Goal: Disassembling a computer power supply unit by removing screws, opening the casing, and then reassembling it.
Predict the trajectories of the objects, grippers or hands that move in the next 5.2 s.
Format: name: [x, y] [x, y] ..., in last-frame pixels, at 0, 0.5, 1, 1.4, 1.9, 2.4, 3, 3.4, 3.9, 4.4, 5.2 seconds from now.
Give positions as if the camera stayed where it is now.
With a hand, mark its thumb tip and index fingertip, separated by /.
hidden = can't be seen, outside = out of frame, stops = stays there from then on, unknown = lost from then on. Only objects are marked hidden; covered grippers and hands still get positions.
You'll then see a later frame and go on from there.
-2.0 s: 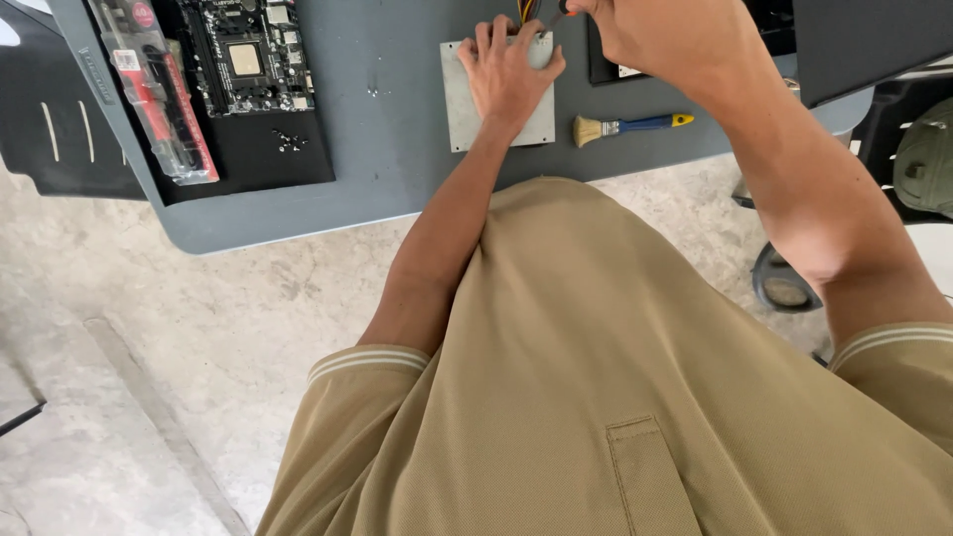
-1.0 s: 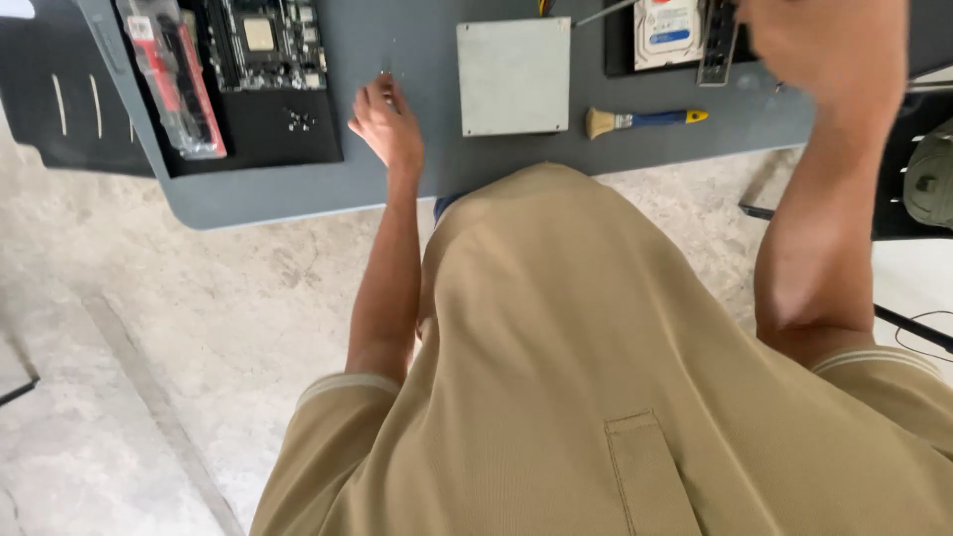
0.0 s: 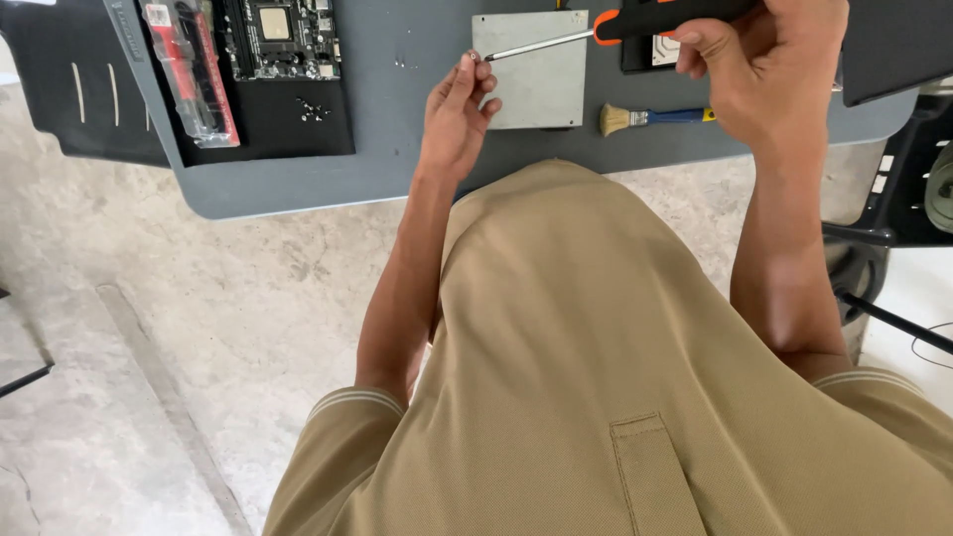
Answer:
black and orange screwdriver: [610, 28] [611, 26] [607, 37] [615, 53] [540, 93] [524, 99] [509, 86] [520, 78] [516, 72] [511, 65] [521, 67]
grey metal power supply unit: [530, 70] [530, 70] [530, 70] [530, 70] [530, 67] [530, 64] [534, 58] [544, 46] [548, 39] stops
small silver screw: [482, 60] [489, 56] [496, 63] [521, 92] [481, 124] [477, 125] [479, 120] [484, 113] [490, 103] stops
left hand: [467, 58]/[479, 64] [481, 59]/[492, 68] [490, 62]/[494, 84] [509, 129]/[484, 76] [499, 123]/[498, 86] [502, 123]/[500, 83] [505, 113]/[504, 75] [514, 98]/[512, 58] [521, 93]/[514, 54] stops
right hand: [698, 18]/[707, 40] [694, 15]/[701, 36] [658, 31]/[668, 20] [643, 31]/[665, 15] [526, 107]/[547, 75] [519, 115]/[528, 89] [481, 97]/[506, 70] [494, 100]/[532, 67] [500, 95]/[512, 48] [492, 78]/[480, 51] [524, 81]/[489, 52]

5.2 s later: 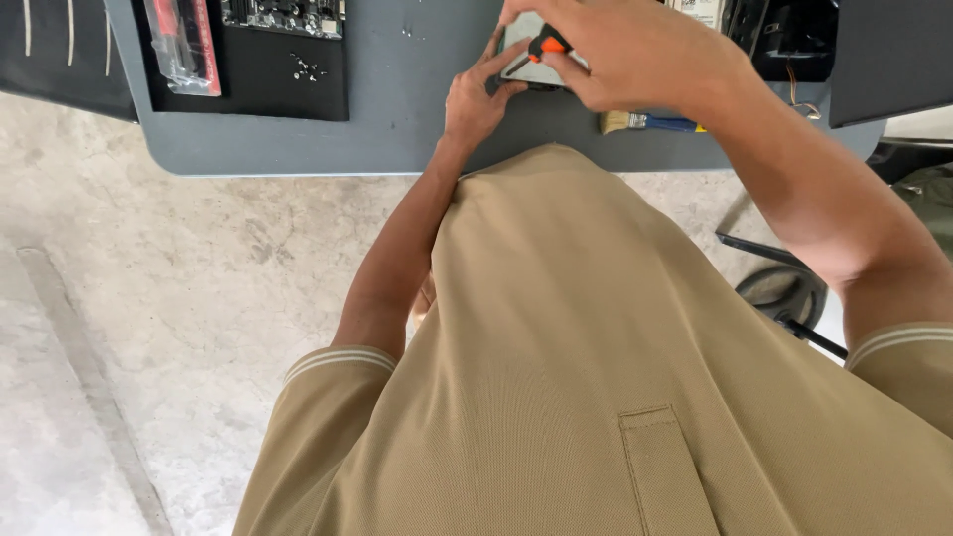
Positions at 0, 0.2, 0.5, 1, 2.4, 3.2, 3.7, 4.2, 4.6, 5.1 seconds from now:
black and orange screwdriver: [546, 45] [549, 27] [546, 33] [546, 48] [538, 28] [526, 54] [527, 58] [527, 61] [534, 36] [545, 48]
right hand: [548, 58]/[515, 25] [510, 55]/[556, 33] [514, 48]/[565, 35] [552, 65]/[545, 40] [522, 46]/[513, 15] [522, 66]/[513, 52] [511, 65]/[537, 28] [535, 76]/[521, 41] [531, 56]/[551, 35] [557, 52]/[531, 47]

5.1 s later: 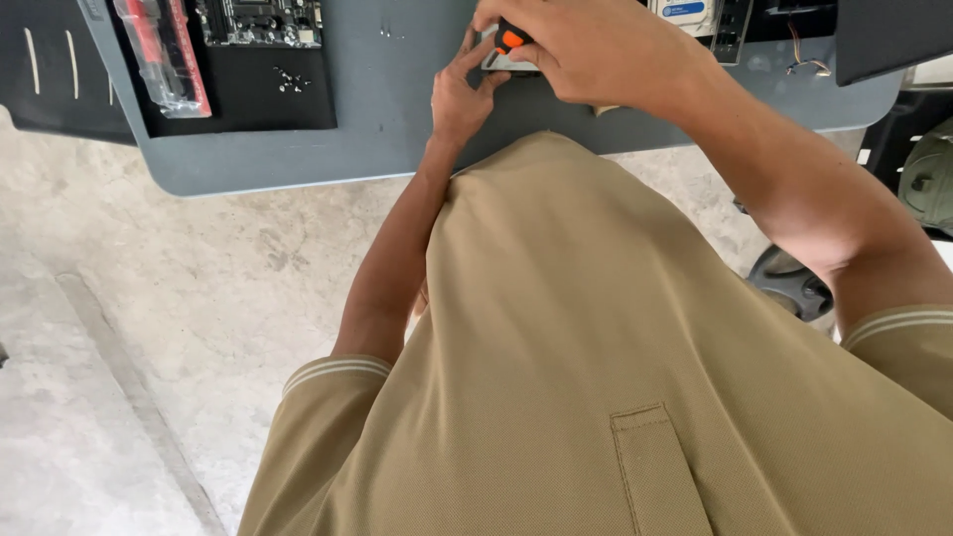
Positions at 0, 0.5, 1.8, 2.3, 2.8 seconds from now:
black and orange screwdriver: [509, 37] [508, 29] hidden [619, 70] [633, 75]
grey metal power supply unit: [541, 15] [536, 16] [539, 27] [539, 32] [543, 36]
small silver screw: [487, 65] [483, 67] hidden hidden [490, 87]
left hand: [506, 69]/[499, 28] [505, 71]/[498, 29] [526, 69]/[505, 42] [497, 69]/[477, 50] [393, 56]/[390, 62]
right hand: [522, 40]/[495, 38] [510, 49]/[517, 40] unknown

